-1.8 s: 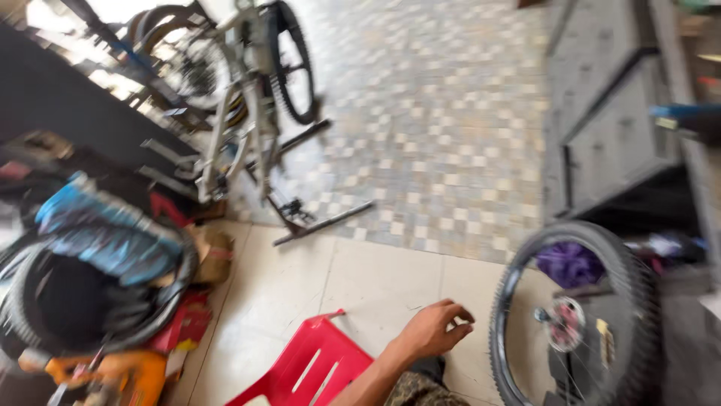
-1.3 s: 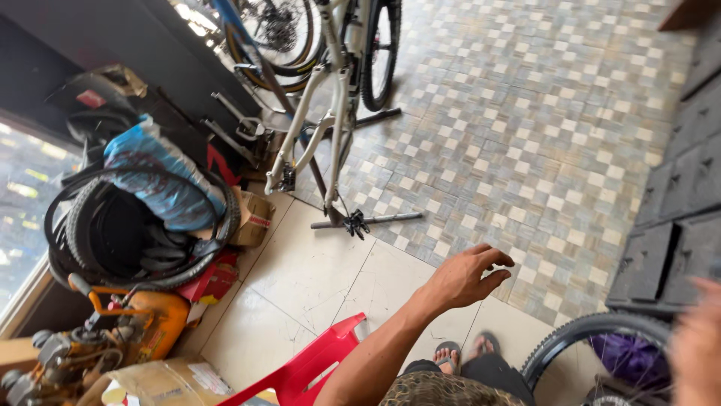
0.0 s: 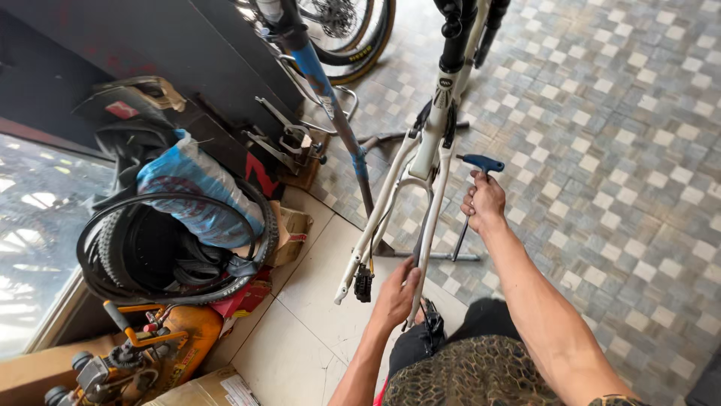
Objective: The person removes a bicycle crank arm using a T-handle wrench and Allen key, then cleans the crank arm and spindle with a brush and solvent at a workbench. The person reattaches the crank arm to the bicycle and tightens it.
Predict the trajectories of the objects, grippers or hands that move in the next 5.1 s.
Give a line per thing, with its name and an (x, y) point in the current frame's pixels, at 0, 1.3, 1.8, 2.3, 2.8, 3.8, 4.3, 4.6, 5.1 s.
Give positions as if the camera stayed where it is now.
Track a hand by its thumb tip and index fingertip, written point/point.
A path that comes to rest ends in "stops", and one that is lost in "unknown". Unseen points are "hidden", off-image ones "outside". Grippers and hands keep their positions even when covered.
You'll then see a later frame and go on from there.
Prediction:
left hand: (415, 273)/(413, 262) (429, 242)/(429, 261) (425, 240)/(424, 262) (426, 239)/(426, 261) (426, 242)/(426, 257) (428, 243)/(429, 260) (425, 267)/(429, 290) (427, 269)/(428, 291) (432, 274)/(432, 295)
right hand: (482, 176)/(472, 179) (475, 181)/(465, 181) (461, 182)/(450, 188) (486, 168)/(466, 178) (476, 173)/(470, 178) (463, 188)/(458, 188) (452, 226)/(442, 248) (454, 228)/(447, 254) (455, 228)/(453, 240)

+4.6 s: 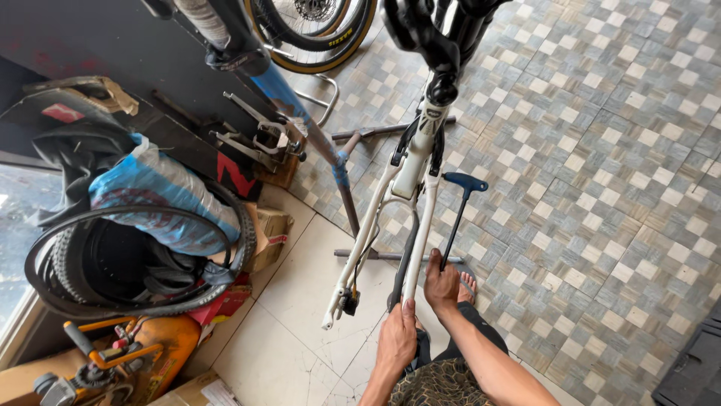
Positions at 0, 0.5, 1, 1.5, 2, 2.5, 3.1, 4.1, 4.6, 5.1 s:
blue T-handle hex wrench: (460, 210) (457, 210) (458, 202) (485, 159) (471, 174) (458, 221) (458, 225) (458, 219) (468, 197) (466, 177)
left hand: (408, 301)/(410, 321) (414, 303)/(415, 322) (408, 300)/(407, 315) (410, 304)/(409, 319) (411, 307)/(411, 332) (412, 310)/(413, 337) (410, 312)/(410, 342) (429, 229)/(424, 239) (441, 180)/(424, 190) (444, 186)/(436, 206)
right hand: (435, 250)/(429, 275) (436, 244)/(434, 254) (436, 209)/(449, 212) (494, 121)/(480, 125) (478, 175)/(460, 176) (466, 224)/(454, 215) (480, 233)/(463, 223) (481, 239)/(455, 227) (487, 208)/(471, 202) (476, 172)/(466, 176)

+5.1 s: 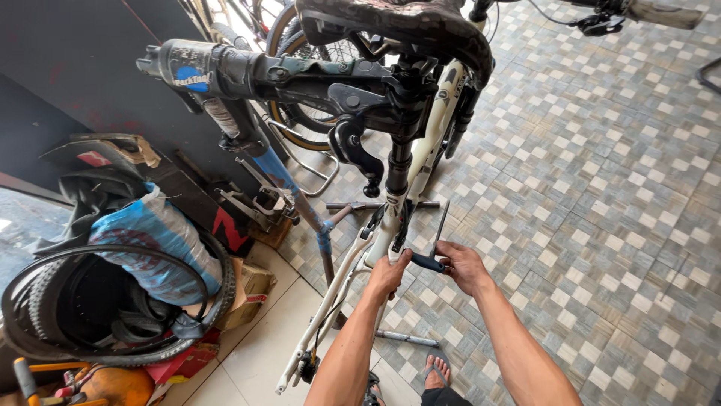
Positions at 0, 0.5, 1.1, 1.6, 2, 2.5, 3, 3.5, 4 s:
blue T-handle hex wrench: (435, 246) (417, 285) (417, 286) (419, 258) (434, 279) (419, 271) (429, 285) (421, 294) (417, 297)
white RONIN bicycle seat stay: (380, 314) (377, 316) (376, 320) (373, 323) (372, 324) (371, 325) (371, 325) (369, 335) (356, 358)
left hand: (411, 250)/(403, 269) (411, 249)/(402, 268) (409, 253)/(400, 271) (408, 260)/(400, 269) (404, 271)/(398, 272) (396, 275)/(394, 271) (398, 274)/(382, 253) (393, 278)/(376, 255) (381, 289)/(372, 283)
right hand: (442, 242)/(436, 245) (434, 287)/(422, 278) (433, 259)/(435, 260) (409, 264)/(409, 256) (425, 252)/(422, 258) (399, 256)/(400, 254) (421, 261)/(416, 255) (415, 260)/(403, 257) (405, 256)/(403, 259)

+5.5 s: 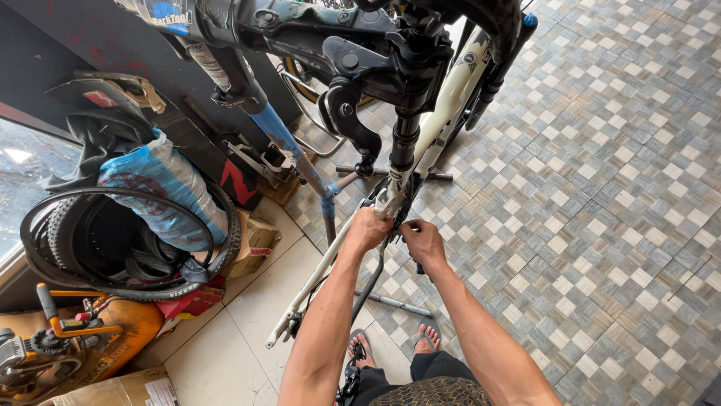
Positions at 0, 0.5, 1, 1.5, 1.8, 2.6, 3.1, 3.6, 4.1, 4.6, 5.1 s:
blue T-handle hex wrench: (419, 263) (419, 267) (404, 258) (406, 256) (405, 253) (462, 272) outside hidden hidden hidden hidden
white RONIN bicycle seat stay: (356, 276) (359, 272) (358, 269) (346, 269) (338, 260) (356, 273) (538, 396) outside hidden outside outside
left hand: (390, 219)/(387, 222) (387, 217)/(386, 219) (388, 214)/(386, 216) (368, 210)/(373, 211) (356, 203)/(363, 204) (391, 233)/(401, 233) outside outside unknown
right hand: (403, 226)/(401, 230) (398, 223)/(399, 229) (399, 217)/(396, 222) (402, 219)/(400, 222) (404, 216)/(402, 224) (469, 243)/(470, 254) outside outside unknown

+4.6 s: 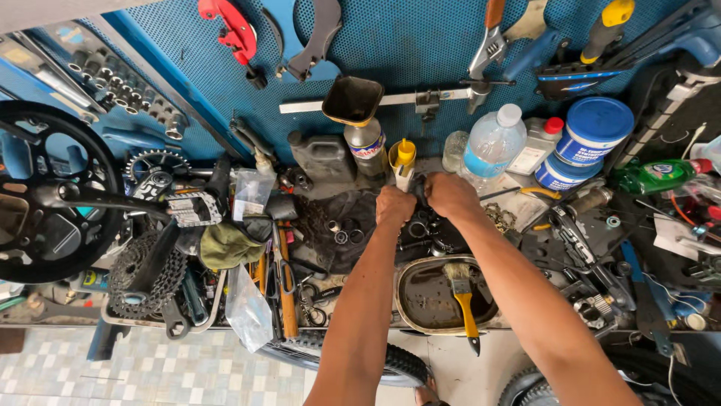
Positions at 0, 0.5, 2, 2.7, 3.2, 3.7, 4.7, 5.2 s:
white RONIN bicycle seat stay: (401, 185) (390, 182) outside outside outside outside (242, 385) hidden
left hand: (407, 200)/(404, 203) (395, 196)/(389, 197) outside outside outside outside outside/(56, 386) (128, 280)/(160, 189)
right hand: (433, 194)/(430, 189) (454, 189)/(452, 182) outside/(358, 355) outside/(341, 378) outside/(335, 387) (336, 382)/(333, 366) (348, 362)/(326, 341) unknown

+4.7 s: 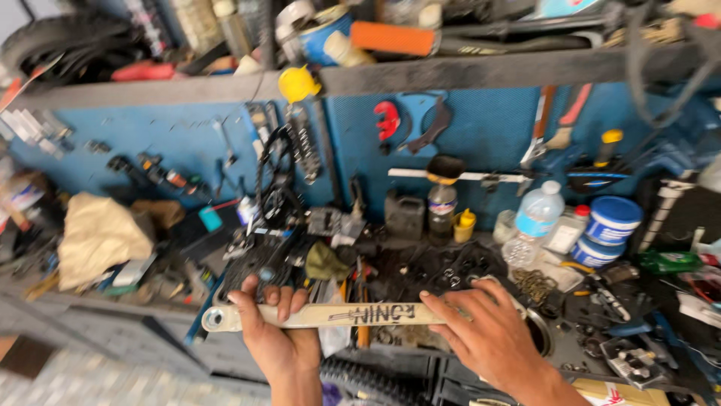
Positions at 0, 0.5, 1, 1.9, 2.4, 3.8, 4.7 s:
white RONIN bicycle seat stay: (360, 315) outside outside (709, 190) outside (680, 329) (594, 306)
left hand: (225, 297)/(250, 279) (360, 195)/(371, 167) (353, 221)/(361, 204) (448, 236)/(460, 223) (450, 257)/(458, 251) (384, 283)/(390, 277) (404, 312)/(410, 304)
right hand: (434, 326)/(426, 295) outside outside outside outside outside (594, 365)/(612, 338)

